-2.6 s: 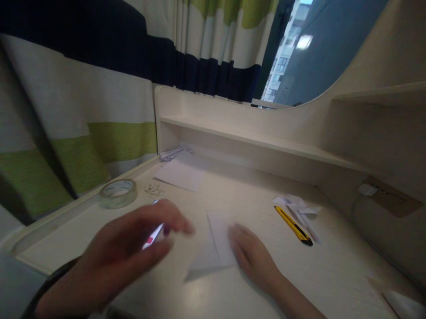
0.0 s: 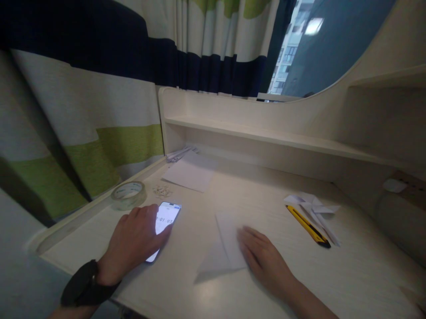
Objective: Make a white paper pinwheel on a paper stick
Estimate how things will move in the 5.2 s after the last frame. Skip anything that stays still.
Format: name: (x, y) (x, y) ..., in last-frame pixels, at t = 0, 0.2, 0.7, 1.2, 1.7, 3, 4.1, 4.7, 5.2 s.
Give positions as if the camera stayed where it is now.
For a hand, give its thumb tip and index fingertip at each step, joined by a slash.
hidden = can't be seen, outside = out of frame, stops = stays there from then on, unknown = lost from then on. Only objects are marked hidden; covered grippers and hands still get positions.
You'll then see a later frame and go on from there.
folded white paper sheet: (224, 247) (225, 247) (232, 248) (233, 229) (234, 215) (238, 229) stops
yellow utility knife: (308, 226) (308, 226) (308, 224) (301, 219) (262, 218) (284, 247) (287, 258) (287, 259) (310, 252)
left hand: (168, 222)/(157, 218) (174, 224)/(161, 216) (229, 243)/(228, 241) unknown
right hand: (244, 248)/(235, 236) (244, 248)/(235, 236) (314, 230)/(319, 230) (309, 228)/(307, 225) (265, 210)/(270, 213) (288, 261)/(280, 253) (295, 275)/(284, 253) (294, 274)/(283, 252) (313, 268)/(301, 257)

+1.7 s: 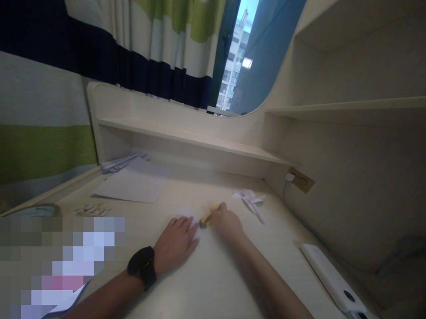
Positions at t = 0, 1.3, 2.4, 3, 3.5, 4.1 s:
folded white paper sheet: (186, 220) (191, 232) stops
yellow utility knife: (211, 216) (227, 236) (229, 245) (229, 245) (243, 234) (244, 241)
right hand: (215, 208)/(220, 210) (232, 247)/(227, 242) (237, 256)/(229, 241) (236, 255)/(229, 240) (247, 246)/(240, 240) (250, 251)/(244, 246)

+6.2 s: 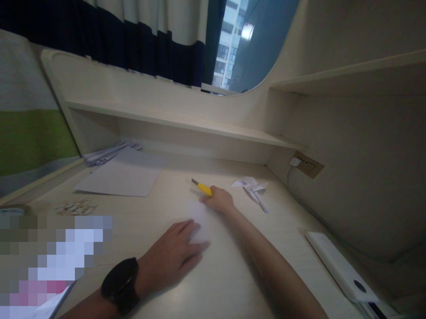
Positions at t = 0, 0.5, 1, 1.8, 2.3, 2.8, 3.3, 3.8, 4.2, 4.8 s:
folded white paper sheet: (198, 226) (196, 228) (197, 228) (197, 231) (199, 233) (201, 237) (199, 244) (192, 233) (194, 247) (192, 249)
yellow utility knife: (207, 191) (220, 195) (239, 254) (234, 261) (233, 257) (230, 252) (233, 253) (226, 246) (224, 241) (216, 245)
left hand: (199, 255)/(209, 247) (198, 256)/(210, 240) (197, 247)/(200, 230) (196, 251)/(197, 232) (196, 248)/(199, 235) (207, 248)/(208, 227) (198, 244)/(207, 229) (198, 237)/(208, 227) (203, 229)/(206, 222) (204, 218)/(194, 204)
right hand: (201, 199)/(211, 195) (215, 202)/(222, 199) (243, 266)/(238, 255) (243, 272)/(231, 252) (242, 270)/(233, 250) (240, 266)/(232, 251) (242, 266)/(234, 254) (236, 260)/(227, 244) (233, 253)/(224, 238) (227, 263)/(216, 243)

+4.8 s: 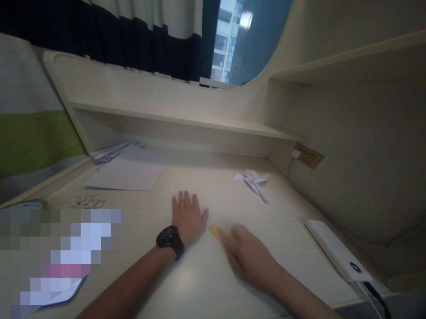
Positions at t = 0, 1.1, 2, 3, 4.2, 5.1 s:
folded white paper sheet: (196, 237) (201, 231) (202, 230) (201, 227) (197, 220) (200, 225)
yellow utility knife: (218, 233) (220, 237) (216, 236) (224, 239) (218, 248) (214, 232)
left hand: (207, 209)/(196, 196) (204, 212)/(201, 198) (202, 215)/(197, 200) (207, 236)/(202, 207) (203, 223)/(207, 220) (200, 223)/(196, 206)
right hand: (229, 248)/(219, 231) (231, 251)/(221, 234) (227, 252)/(219, 234) (237, 256)/(226, 236) (232, 266)/(219, 246) (222, 248)/(216, 236)

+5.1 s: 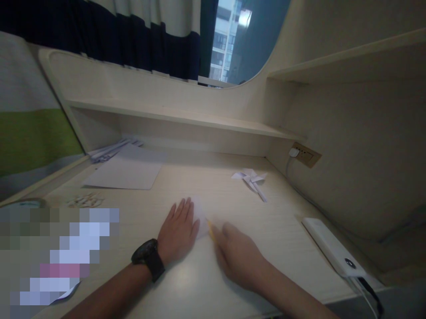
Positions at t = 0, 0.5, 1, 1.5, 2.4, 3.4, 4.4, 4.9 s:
yellow utility knife: (212, 230) (212, 231) (212, 226) (210, 221) (210, 218) (208, 213) stops
right hand: (220, 246)/(214, 234) (218, 243)/(212, 226) (219, 238)/(213, 223) (216, 233)/(211, 219) (217, 229)/(211, 216) (216, 224)/(210, 211) stops

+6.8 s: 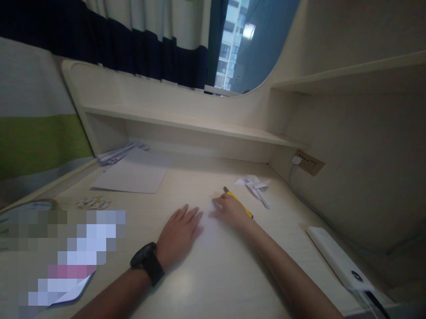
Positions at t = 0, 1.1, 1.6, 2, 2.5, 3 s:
folded white paper sheet: (193, 220) (186, 217) (170, 209) stops
white paper strip: (210, 229) (218, 233) (218, 205) (215, 193) (221, 188) (218, 195)
left hand: (201, 227)/(204, 214) (196, 218)/(198, 210) (207, 206)/(202, 192) (196, 194)/(197, 192) (228, 219)/(226, 219) (244, 225)/(245, 234)
right hand: (210, 214)/(215, 206) (226, 229)/(229, 218) (229, 196)/(230, 189) (230, 200)/(230, 192) (235, 195)/(234, 188) (229, 200)/(229, 192)

